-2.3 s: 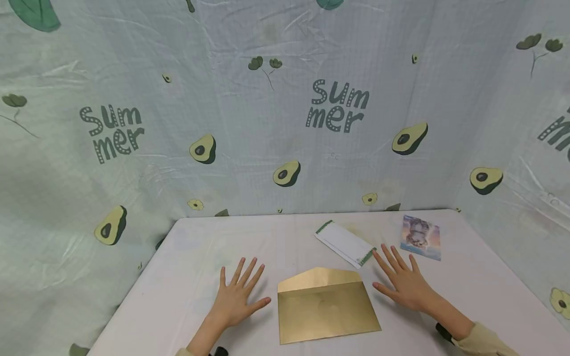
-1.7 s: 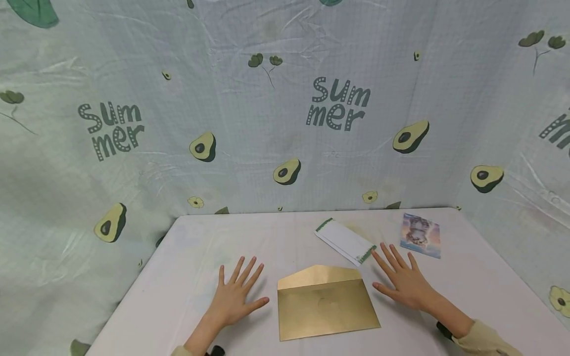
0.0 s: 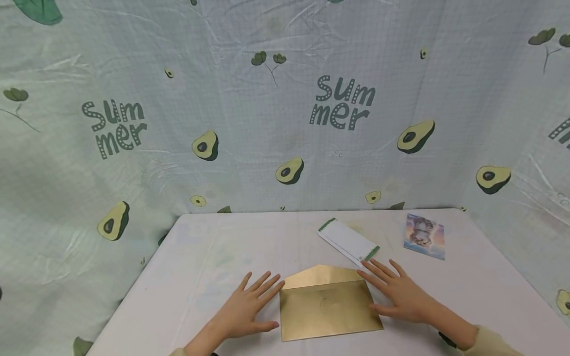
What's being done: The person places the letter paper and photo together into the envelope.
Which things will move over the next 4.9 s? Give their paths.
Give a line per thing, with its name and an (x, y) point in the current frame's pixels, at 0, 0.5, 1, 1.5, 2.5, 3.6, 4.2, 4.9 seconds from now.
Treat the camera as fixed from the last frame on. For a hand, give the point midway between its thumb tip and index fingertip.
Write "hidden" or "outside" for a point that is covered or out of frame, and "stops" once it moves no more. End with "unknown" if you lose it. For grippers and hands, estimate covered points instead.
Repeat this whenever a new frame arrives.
left hand: (278, 302) (290, 311) (294, 315) (292, 318) (286, 314) stops
right hand: (359, 288) (349, 296) (345, 298) (346, 301) (346, 298) (349, 296) (349, 294) (370, 276)

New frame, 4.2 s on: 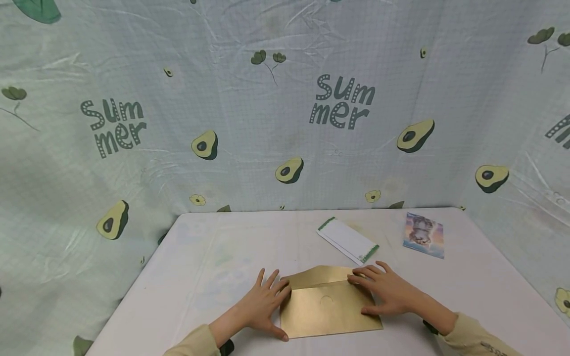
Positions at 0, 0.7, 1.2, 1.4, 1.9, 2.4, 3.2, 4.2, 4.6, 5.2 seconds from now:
kitten photo: (424, 235) (424, 235) (424, 235) (424, 235) (424, 235) (422, 234) (421, 236) (417, 242) (418, 243) (417, 247)
right hand: (350, 293) (370, 274) (389, 255) (395, 250) (407, 240) (411, 229) (415, 224) (422, 233) (421, 234) (425, 229)

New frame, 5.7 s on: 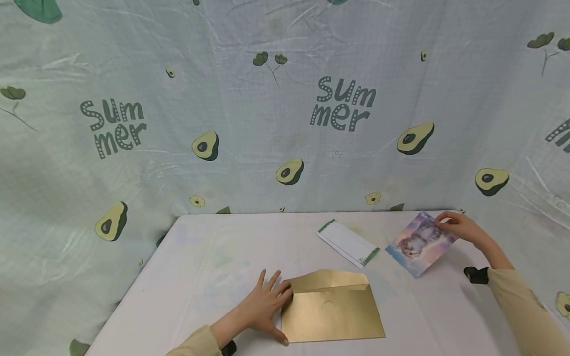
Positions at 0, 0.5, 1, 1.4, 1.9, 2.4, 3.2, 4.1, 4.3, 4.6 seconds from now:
kitten photo: (421, 243) (405, 229) (385, 228) (368, 243) (360, 256) (356, 260) (346, 268) (332, 275) stops
right hand: (432, 224) (429, 225) (409, 228) (391, 236) (379, 242) (373, 244) (361, 253) (345, 256) (344, 259) (344, 261)

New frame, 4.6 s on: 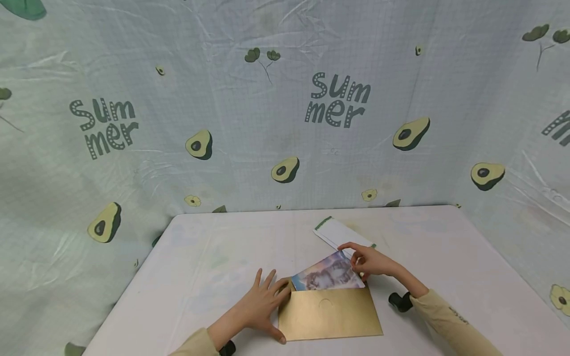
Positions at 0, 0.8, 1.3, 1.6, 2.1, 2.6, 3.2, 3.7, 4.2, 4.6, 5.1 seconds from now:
right hand: (341, 259) (338, 260) (344, 267) (345, 268) (343, 274) (342, 278) (342, 284) (343, 284) (344, 283) (344, 281) (347, 268)

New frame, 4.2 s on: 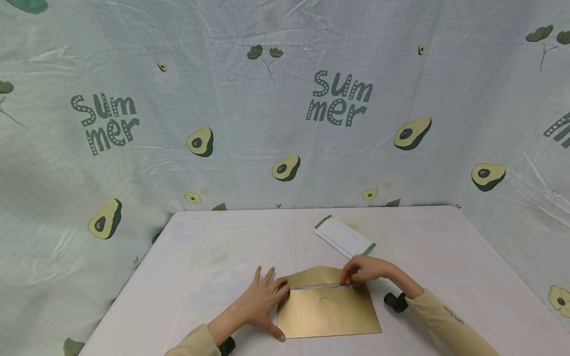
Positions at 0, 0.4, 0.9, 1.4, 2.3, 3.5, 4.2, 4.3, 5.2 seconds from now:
right hand: (344, 282) (344, 280) (347, 267) (355, 254) (361, 243) (360, 241) (360, 238) (360, 237) (368, 239)

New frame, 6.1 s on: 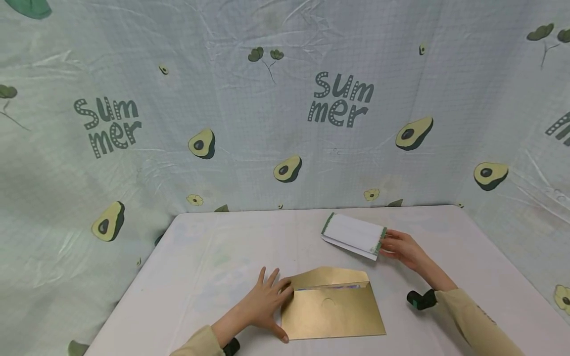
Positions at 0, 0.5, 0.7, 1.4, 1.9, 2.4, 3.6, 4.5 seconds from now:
folded white letter paper with green borders: (354, 235) (355, 236) (354, 242) (361, 253) (365, 260) (359, 264) (334, 273) (329, 274)
right hand: (377, 234) (382, 233) (378, 233) (382, 236) (382, 238) (373, 243) (355, 257) (349, 257)

